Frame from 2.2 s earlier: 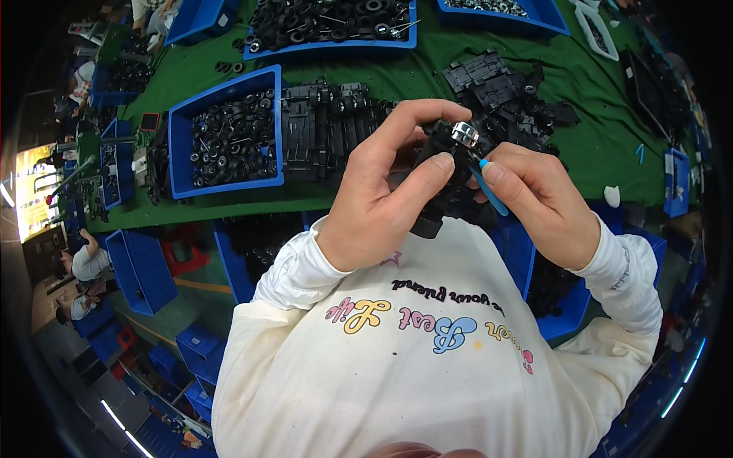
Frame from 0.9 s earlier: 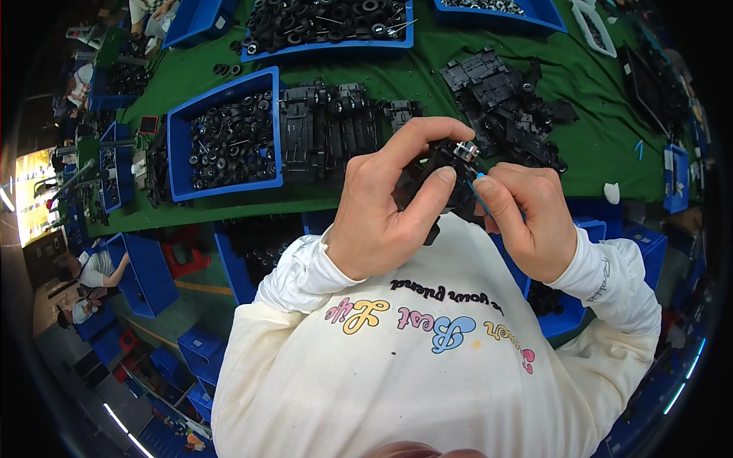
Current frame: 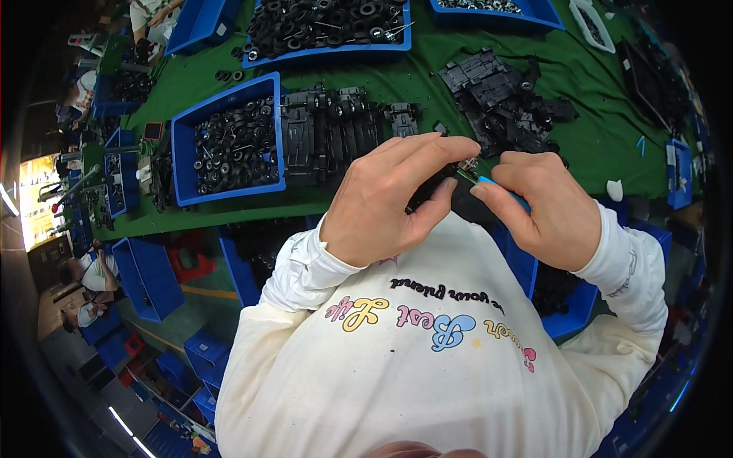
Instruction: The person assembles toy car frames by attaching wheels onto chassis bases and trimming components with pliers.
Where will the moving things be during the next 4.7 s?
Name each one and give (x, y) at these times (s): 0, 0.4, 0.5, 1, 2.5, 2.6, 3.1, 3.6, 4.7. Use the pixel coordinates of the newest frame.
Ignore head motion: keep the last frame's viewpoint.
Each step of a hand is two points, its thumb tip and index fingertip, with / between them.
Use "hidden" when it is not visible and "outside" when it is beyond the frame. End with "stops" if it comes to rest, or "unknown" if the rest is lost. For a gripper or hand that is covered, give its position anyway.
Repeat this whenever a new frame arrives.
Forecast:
black toy car chassis with chrome wheel hub: (441, 185) (434, 176) (434, 176) (440, 175) (456, 182) (456, 183) (458, 187) (467, 189) (423, 116)
blue-handled cutting pliers: (488, 184) (491, 168) (491, 172) (494, 199) (484, 187) (483, 187) (484, 189) (490, 191) (485, 198)
left hand: (444, 179)/(473, 149) (439, 173)/(461, 135) (443, 172)/(457, 132) (441, 169)/(444, 121) (469, 195)/(467, 134) (471, 196)/(467, 135) (473, 202)/(468, 142) (474, 205)/(468, 137) (401, 121)/(403, 86)
right hand: (484, 192)/(510, 202) (484, 191)/(504, 184) (487, 192)/(505, 184) (509, 175)/(479, 216) (495, 186)/(494, 182) (490, 188)/(493, 183) (485, 190)/(478, 182) (486, 191)/(478, 190) (478, 207)/(488, 203)

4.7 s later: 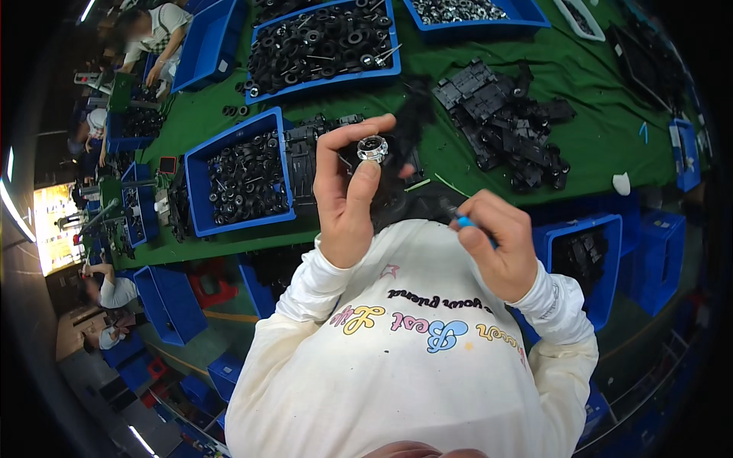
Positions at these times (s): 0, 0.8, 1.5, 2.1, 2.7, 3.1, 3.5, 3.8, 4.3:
black toy car chassis with chrome wheel hub: (395, 155) (418, 205) (411, 188) (342, 156) (342, 187) (325, 188) (320, 223) (322, 224) (310, 230)
blue-handled cutting pliers: (465, 222) (461, 162) (492, 123) (450, 153) (427, 210) (424, 204) (441, 182) (419, 180) (417, 178)
left hand: (375, 162)/(375, 128) (429, 203)/(420, 156) (413, 202)/(381, 134) (323, 138)/(306, 104) (333, 163)/(327, 122) (326, 167)/(312, 126) (301, 197)/(296, 181) (314, 210)/(302, 189) (297, 215)/(287, 199)
right hand: (455, 233)/(471, 226) (437, 193)/(435, 149) (487, 125)/(479, 108) (461, 132)/(437, 141) (435, 215)/(448, 225) (434, 206)/(435, 205) (444, 158)/(443, 179) (414, 167)/(422, 166) (407, 165)/(419, 167)

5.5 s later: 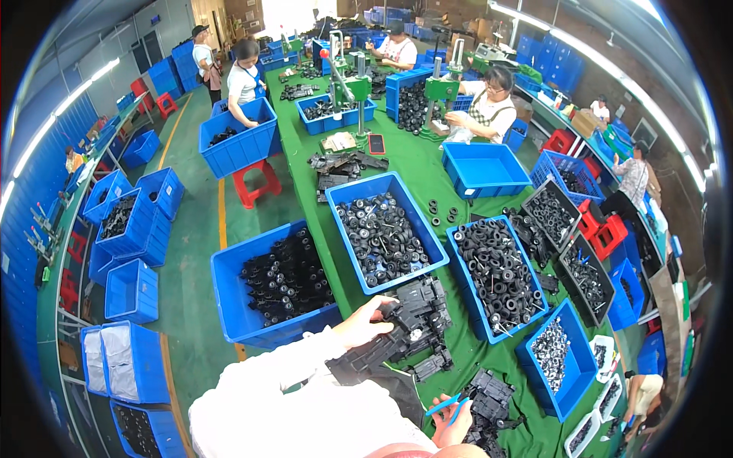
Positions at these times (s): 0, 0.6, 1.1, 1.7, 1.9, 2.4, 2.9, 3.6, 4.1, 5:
black toy car chassis with chrome wheel hub: (387, 339) (391, 326) (366, 297) (375, 312) (395, 302) (422, 313) (422, 327) (408, 314) (427, 310) (422, 302)
blue-handled cutting pliers: (451, 405) (456, 402) (437, 372) (438, 369) (435, 338) (462, 337) (462, 352) (455, 340) (459, 339) (455, 333)
left hand: (393, 329)/(399, 305) (397, 315)/(405, 293) (375, 283)/(380, 262) (384, 296)/(392, 271) (402, 290)/(414, 257) (419, 309)/(439, 271) (426, 319)/(452, 295) (420, 305)/(443, 285) (438, 319)/(459, 287) (417, 338)/(442, 273)
right hand: (475, 401)/(455, 399) (478, 398)/(458, 396) (458, 366)/(439, 368) (457, 363)/(440, 362) (450, 334)/(436, 331) (435, 334)/(449, 320) (435, 344)/(455, 334) (445, 334)/(445, 338) (445, 337)/(455, 330) (425, 334)/(439, 328)

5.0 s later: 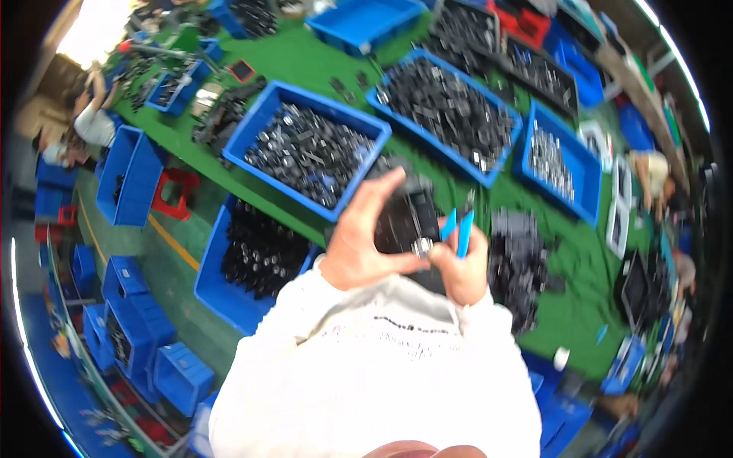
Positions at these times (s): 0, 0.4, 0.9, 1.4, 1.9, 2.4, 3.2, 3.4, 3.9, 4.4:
black toy car chassis with chrome wheel hub: (401, 220) (403, 220) (408, 223) (415, 234) (417, 237) (416, 234) (382, 214) (381, 219) (385, 219) (391, 222)
blue-handled cutting pliers: (459, 227) (455, 278) (473, 255) (471, 249) (478, 247) (478, 244) (437, 272) (434, 268) (434, 266) (430, 263)
left hand: (422, 261)/(403, 172) (423, 260)/(409, 169) (429, 263)/(415, 168) (440, 273)/(417, 182) (440, 277)/(415, 185) (442, 278)/(413, 183) (424, 257)/(371, 160) (421, 260)/(372, 163) (413, 256)/(384, 172) (413, 254)/(402, 187)
right hand: (428, 248)/(437, 229) (459, 283)/(455, 291) (471, 262)/(453, 256) (448, 256)/(449, 261) (456, 250)/(459, 270) (453, 244)/(463, 264) (442, 276)/(436, 283) (439, 277)/(440, 284) (440, 273)/(442, 280) (438, 268)/(442, 279)

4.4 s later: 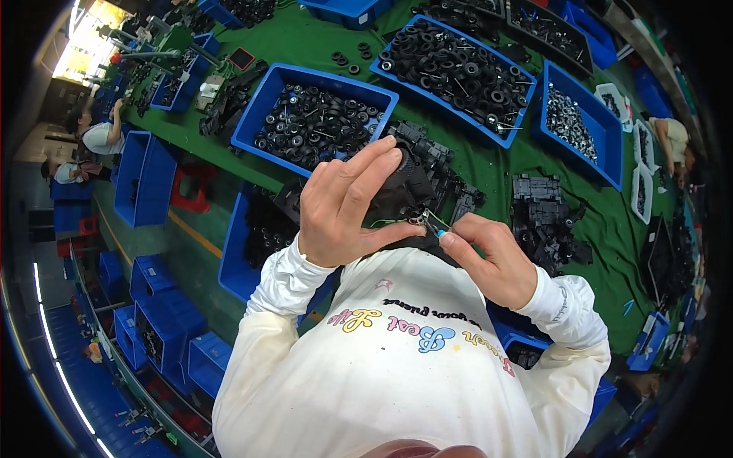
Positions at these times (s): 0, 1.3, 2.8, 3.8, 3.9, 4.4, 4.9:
black toy car chassis with chrome wheel hub: (389, 192) (184, 191) (335, 196) (103, 199) (114, 199) (201, 226) (296, 221)
blue-handled cutting pliers: (441, 234) (244, 174) (410, 231) (139, 175) (150, 177) (265, 215) (382, 243)
left hand: (420, 225)/(394, 152) (223, 180)/(157, 164) (385, 228)/(315, 147) (126, 182)/(82, 187) (138, 186)/(91, 188) (244, 218)/(166, 197) (353, 245)/(266, 178)
right hand: (449, 238)/(456, 250) (241, 176)/(271, 177) (419, 238)/(432, 246) (130, 182)/(160, 172) (140, 183)/(171, 174) (268, 219)/(293, 216) (387, 259)/(405, 263)

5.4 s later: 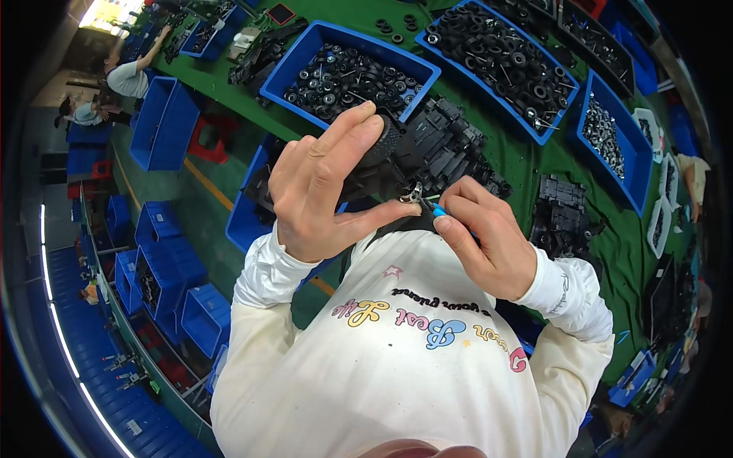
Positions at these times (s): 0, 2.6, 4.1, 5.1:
black toy car chassis with chrome wheel hub: (366, 172) (396, 166) (449, 133) (500, 227)
blue-handled cutting pliers: (438, 212) (459, 226) (502, 147) hidden
left hand: (405, 206)/(370, 120) (415, 203)/(417, 130) (472, 151)/(450, 86) (502, 233)/(504, 213)
right hand: (440, 225)/(451, 235) (450, 193)/(457, 239) (478, 143)/(483, 144) (510, 240)/(506, 247)

